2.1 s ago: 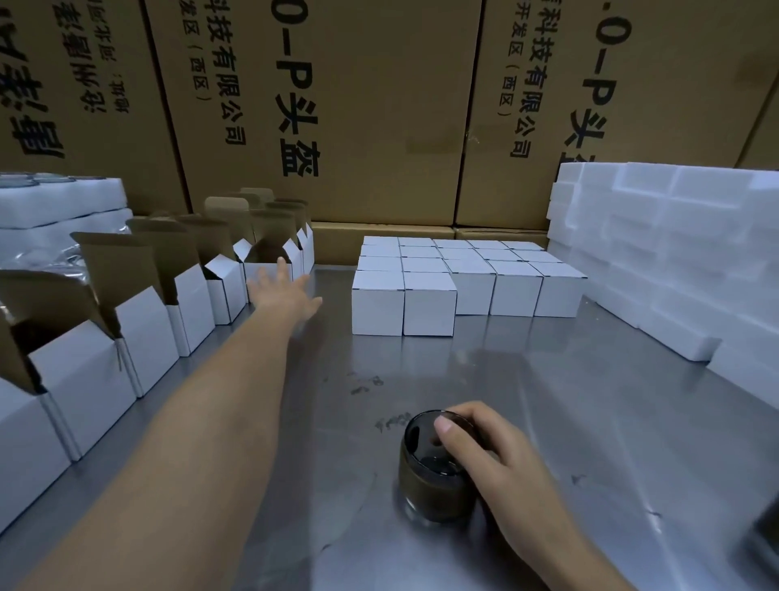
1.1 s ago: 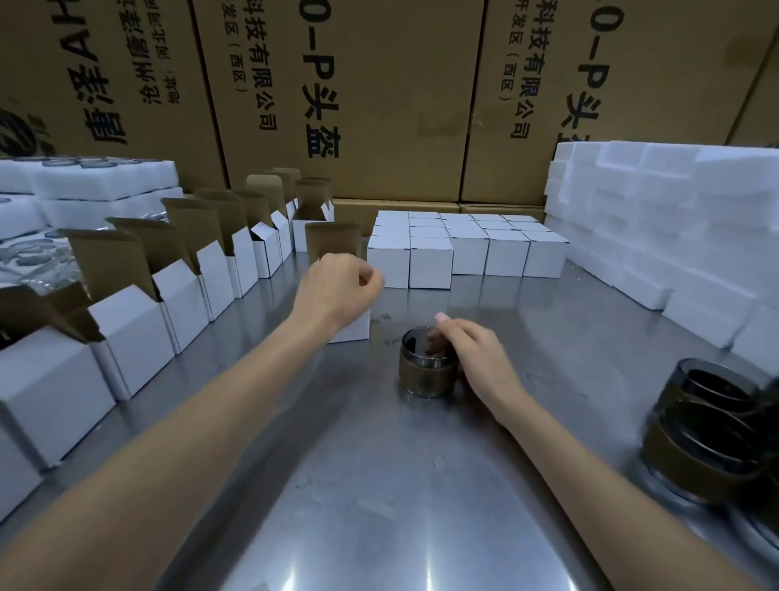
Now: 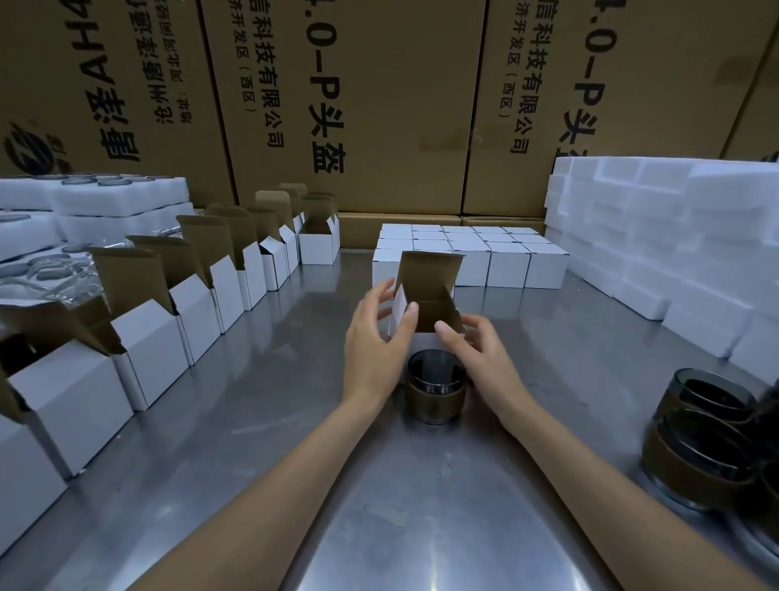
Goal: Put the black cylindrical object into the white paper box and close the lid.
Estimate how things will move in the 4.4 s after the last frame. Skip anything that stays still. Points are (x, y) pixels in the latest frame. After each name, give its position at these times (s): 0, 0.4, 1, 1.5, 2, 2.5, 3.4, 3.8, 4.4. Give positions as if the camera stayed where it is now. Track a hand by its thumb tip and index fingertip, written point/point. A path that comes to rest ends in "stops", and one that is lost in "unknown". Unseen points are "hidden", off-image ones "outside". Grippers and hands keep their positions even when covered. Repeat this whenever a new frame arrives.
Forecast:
black glass cup with brown band: (436, 388) (436, 388) (436, 388) (430, 400) (451, 321) (451, 319) (450, 343) (450, 343) hidden
small white paper box: (425, 327) (426, 343) (425, 345) (415, 343) (426, 361) (444, 373) (453, 368) stops
left hand: (412, 305)/(396, 277) (388, 321)/(406, 311) (386, 324)/(398, 290) (387, 296)/(402, 288) (414, 326)/(413, 296) (435, 339)/(434, 305) (412, 313)/(411, 301) (435, 322)/(431, 307) (463, 339)/(450, 329)
right hand: (437, 321)/(449, 310) (460, 317)/(450, 308) (453, 314)/(444, 318) (401, 368)/(440, 379) (441, 313)/(457, 340) (443, 314)/(457, 338) (477, 316)/(474, 301) (465, 328)/(465, 305) (482, 326)/(467, 326)

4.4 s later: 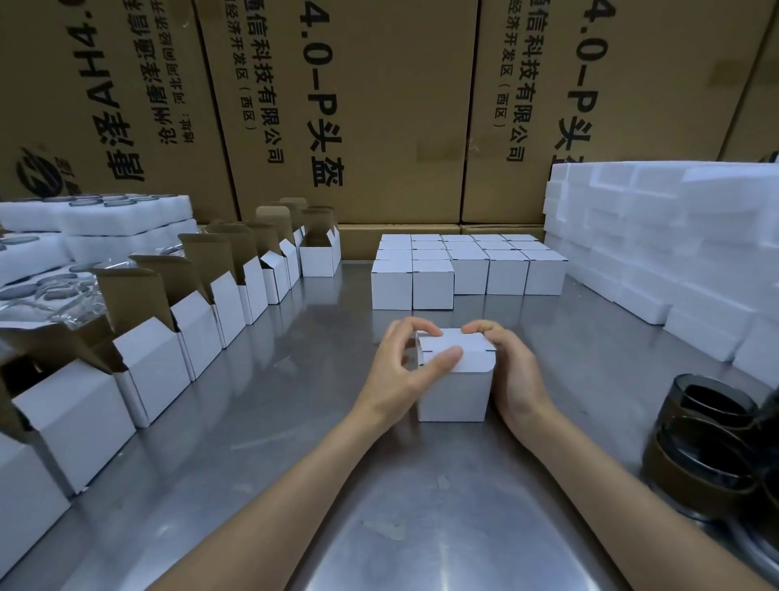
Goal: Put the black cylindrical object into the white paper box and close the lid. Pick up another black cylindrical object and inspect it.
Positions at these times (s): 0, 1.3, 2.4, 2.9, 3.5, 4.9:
small white paper box: (454, 378) (447, 355) (474, 287) stops
left hand: (457, 350)/(446, 340) (441, 346)/(444, 325) (389, 302)/(364, 280) (385, 297)/(372, 281) (378, 292)/(363, 276) (386, 367)/(396, 369)
right hand: (478, 336)/(463, 337) (450, 342)/(451, 331) (476, 289)/(484, 273) (489, 290)/(512, 267) (491, 285)/(518, 267) (494, 364)/(498, 356)

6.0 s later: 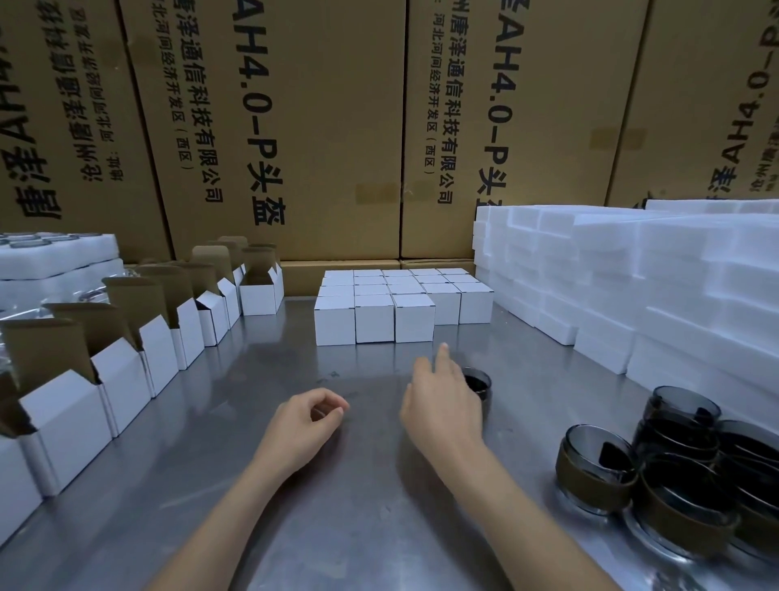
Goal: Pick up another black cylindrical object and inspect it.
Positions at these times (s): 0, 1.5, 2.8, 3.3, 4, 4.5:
black glass cup with brown band: (475, 395) (380, 393) (374, 393) stops
left hand: (338, 410)/(347, 414) (377, 423)/(372, 372) (366, 383)/(360, 416) (381, 417)/(366, 366) (380, 420)/(364, 368) (379, 418)/(365, 360)
right hand: (416, 382)/(417, 364) (372, 427)/(385, 370) (383, 384)/(379, 413) (380, 419)/(382, 371) (375, 420)/(387, 365) (374, 418)/(390, 364)

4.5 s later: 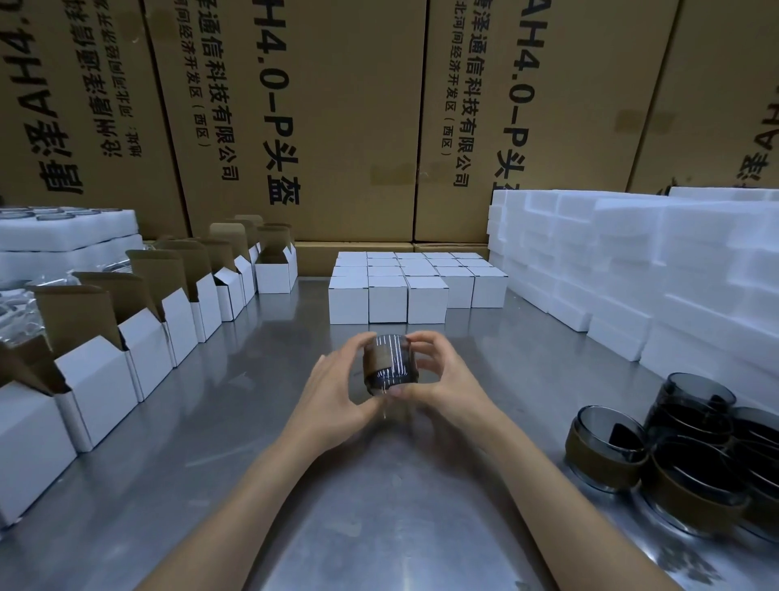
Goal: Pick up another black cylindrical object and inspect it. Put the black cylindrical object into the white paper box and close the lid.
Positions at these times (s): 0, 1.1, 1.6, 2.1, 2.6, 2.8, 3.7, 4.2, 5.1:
black glass cup with brown band: (389, 364) (387, 368) (390, 374) (390, 385) (394, 398) stops
small white paper box: (275, 271) (275, 271) (275, 271) (275, 271) (275, 271) (275, 271) (275, 271) (271, 267) (347, 317)
left hand: (392, 392)/(380, 336) (392, 394)/(377, 344) (400, 414)/(379, 348) (391, 415)/(374, 347) (325, 336)/(322, 331) (315, 327)/(312, 314) (307, 289)/(295, 266) (304, 292)/(291, 281) (376, 333)/(380, 339)
right hand: (387, 392)/(405, 342) (383, 393)/(393, 335) (387, 403)/(402, 354) (382, 417)/(391, 349) (396, 339)/(390, 354) (388, 327)/(379, 345) (384, 338)/(381, 353) (383, 335)/(380, 351) (401, 342)/(391, 353)

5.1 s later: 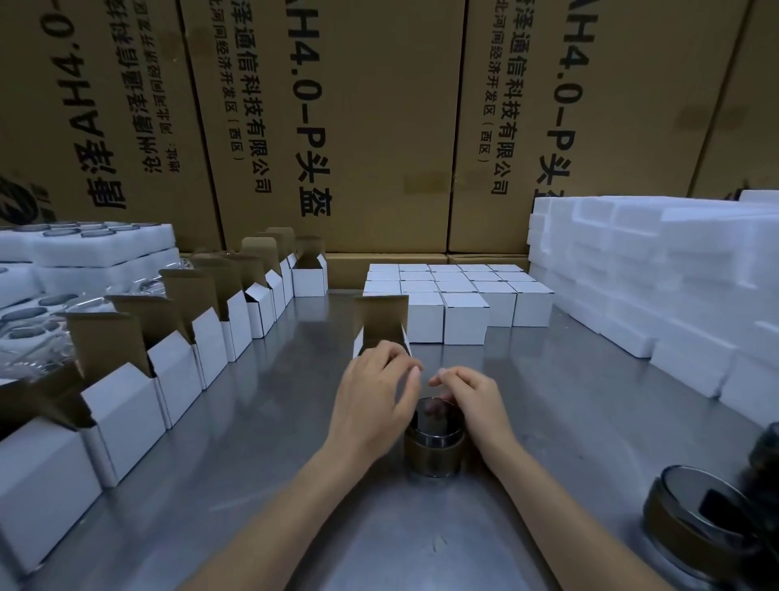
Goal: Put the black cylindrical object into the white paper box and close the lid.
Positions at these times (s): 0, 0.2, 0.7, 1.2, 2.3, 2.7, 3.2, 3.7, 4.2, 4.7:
black glass cup with brown band: (435, 437) (435, 437) (435, 437) (435, 437) (414, 436) (410, 346) (402, 344) (394, 377) (409, 376) hidden
small white paper box: (382, 347) (388, 370) (394, 372) (402, 381) (393, 384) (396, 399) (403, 403) (406, 403) stops
left hand: (414, 366)/(418, 369) (381, 362)/(388, 349) (386, 363)/(391, 340) (367, 358)/(374, 358) (372, 365)/(378, 328) (376, 359)/(381, 331) (376, 366)/(389, 337) (375, 368)/(388, 335) (379, 360)/(382, 336) (379, 365)/(397, 368)
right hand: (440, 372)/(429, 385) (446, 365)/(437, 372) (433, 351)/(396, 351) (458, 355)/(422, 357) (386, 424)/(420, 430) (389, 360)/(414, 371) (391, 358)/(412, 361) (407, 365)/(407, 381) (433, 361)/(443, 334) (432, 366)/(428, 359)

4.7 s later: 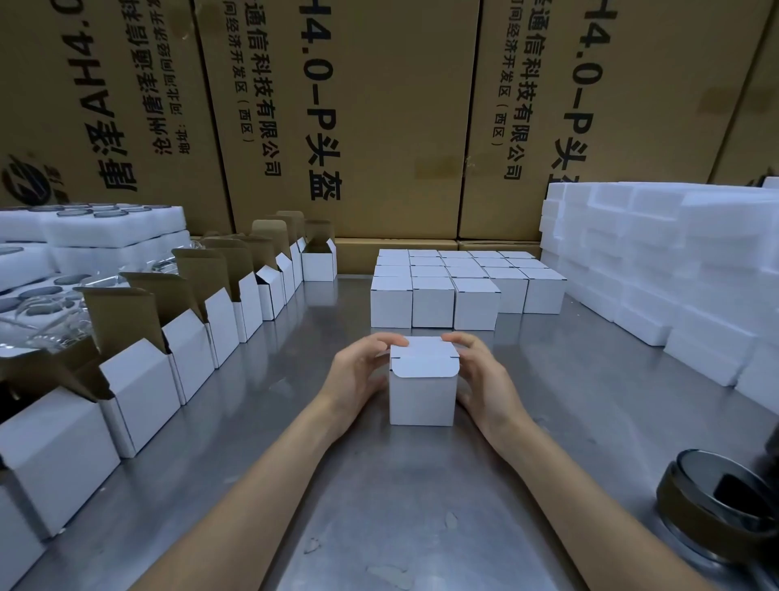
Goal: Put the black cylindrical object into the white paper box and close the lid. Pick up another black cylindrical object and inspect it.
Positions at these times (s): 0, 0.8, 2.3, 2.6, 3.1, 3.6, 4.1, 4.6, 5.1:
small white paper box: (422, 383) (422, 383) (522, 309) stops
left hand: (391, 345)/(409, 348) (407, 353)/(411, 347) (385, 314)/(365, 296) (386, 316)/(391, 296) (391, 313)/(397, 294) (384, 313)/(380, 296) (385, 349)/(396, 345) (398, 377)/(406, 372) (401, 371)/(406, 366)
right hand: (444, 348)/(440, 340) (425, 358)/(436, 340) (508, 308)/(533, 286) (509, 303)/(530, 282) (510, 310)/(540, 285) (508, 318)/(545, 293) (503, 363)/(515, 346) (536, 393)/(563, 383) (549, 406)/(577, 412)

